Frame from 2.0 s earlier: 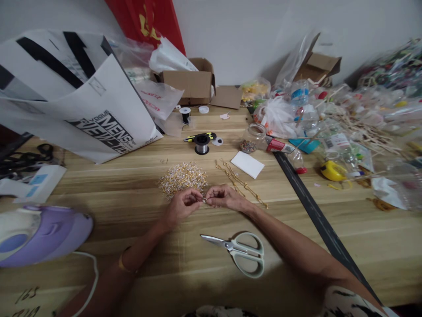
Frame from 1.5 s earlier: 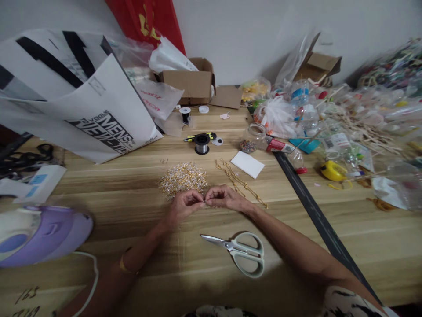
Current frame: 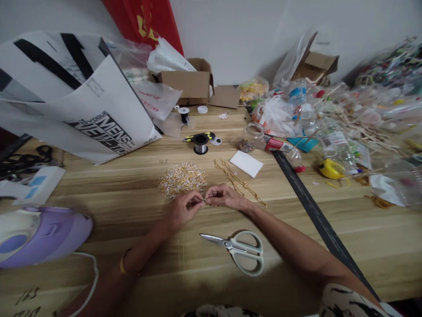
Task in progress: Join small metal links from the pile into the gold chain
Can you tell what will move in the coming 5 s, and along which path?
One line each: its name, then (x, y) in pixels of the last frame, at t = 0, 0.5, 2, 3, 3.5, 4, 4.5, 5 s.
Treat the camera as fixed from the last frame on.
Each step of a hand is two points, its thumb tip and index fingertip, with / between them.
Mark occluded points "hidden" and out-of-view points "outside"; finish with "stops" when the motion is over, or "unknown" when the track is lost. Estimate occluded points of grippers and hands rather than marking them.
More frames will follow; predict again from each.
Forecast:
small metal ring clasp: (204, 202) (203, 201) (202, 202) hidden hidden hidden (201, 216) (202, 212)
left hand: (203, 203)/(202, 203) (201, 203)/(202, 205) (200, 201)/(201, 204) (198, 211)/(197, 216) (197, 210)/(196, 215) (198, 212)/(196, 215) (199, 210)/(196, 212) (198, 207)/(198, 208)
right hand: (207, 202)/(207, 203) (206, 203)/(208, 204) (206, 203)/(204, 201) (208, 211)/(204, 212) (206, 211)/(202, 212) (207, 212)/(204, 215) (203, 215)/(203, 211) (201, 208)/(203, 210)

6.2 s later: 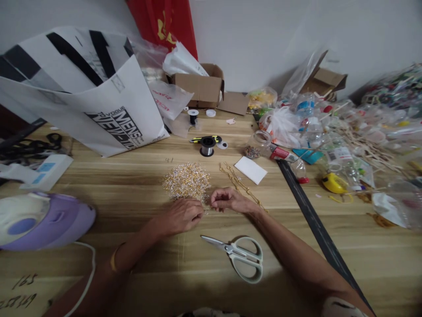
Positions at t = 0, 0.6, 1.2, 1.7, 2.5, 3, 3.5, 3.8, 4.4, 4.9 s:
small metal ring clasp: (206, 212) (201, 219) (204, 221) hidden hidden (203, 218) stops
left hand: (199, 216)/(196, 222) (195, 219)/(193, 223) (200, 221)/(198, 222) (202, 220)/(199, 223) (204, 219)/(203, 221) (206, 210)/(203, 215) (203, 208)/(201, 214) (202, 208)/(199, 213) (193, 197)/(193, 200) (179, 208)/(184, 209)
right hand: (213, 206)/(214, 207) (205, 213)/(206, 216) (206, 217)/(205, 219) (207, 220)/(207, 221) (207, 213)/(209, 215) (205, 214)/(208, 213) (203, 213)/(206, 213) (203, 212)/(205, 213) (204, 209)/(206, 210) (204, 209)/(207, 210)

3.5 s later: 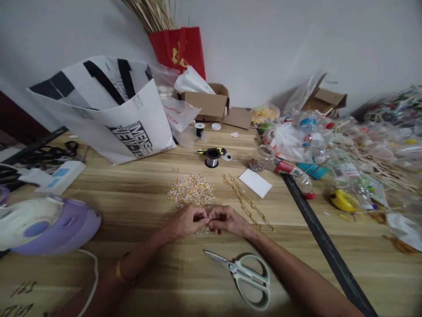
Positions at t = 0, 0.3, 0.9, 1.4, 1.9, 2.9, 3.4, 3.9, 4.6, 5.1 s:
left hand: (207, 220)/(205, 227) (206, 220)/(203, 226) (198, 208)/(197, 211) (184, 218)/(188, 221) (187, 219)/(189, 226) (179, 222)/(181, 226) (178, 212)/(176, 217) (152, 194)/(155, 196) (164, 195)/(167, 198) (182, 213)/(180, 219)

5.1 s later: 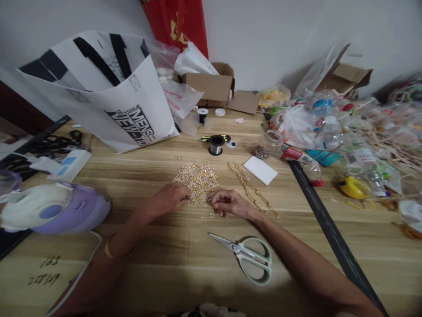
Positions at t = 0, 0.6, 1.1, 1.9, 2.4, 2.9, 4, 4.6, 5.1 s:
left hand: (187, 199)/(184, 204) (187, 198)/(185, 203) (197, 196)/(196, 201) (201, 195)/(200, 198) (203, 195)/(201, 199) (202, 192)/(201, 197) (203, 189)/(203, 186) (203, 187)/(201, 187) (201, 182)/(198, 183)

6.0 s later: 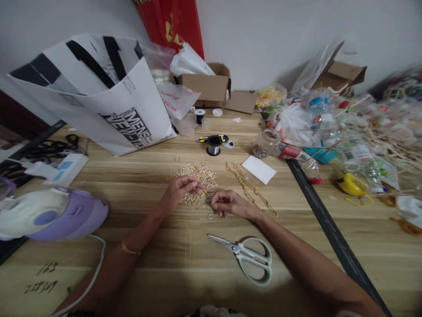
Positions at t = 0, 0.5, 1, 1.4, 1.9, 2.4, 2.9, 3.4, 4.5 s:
tiny metal link: (200, 184) (204, 197) (206, 199) (207, 200) stops
left hand: (198, 183)/(201, 184) (206, 199)/(203, 197) (207, 202)/(206, 201) stops

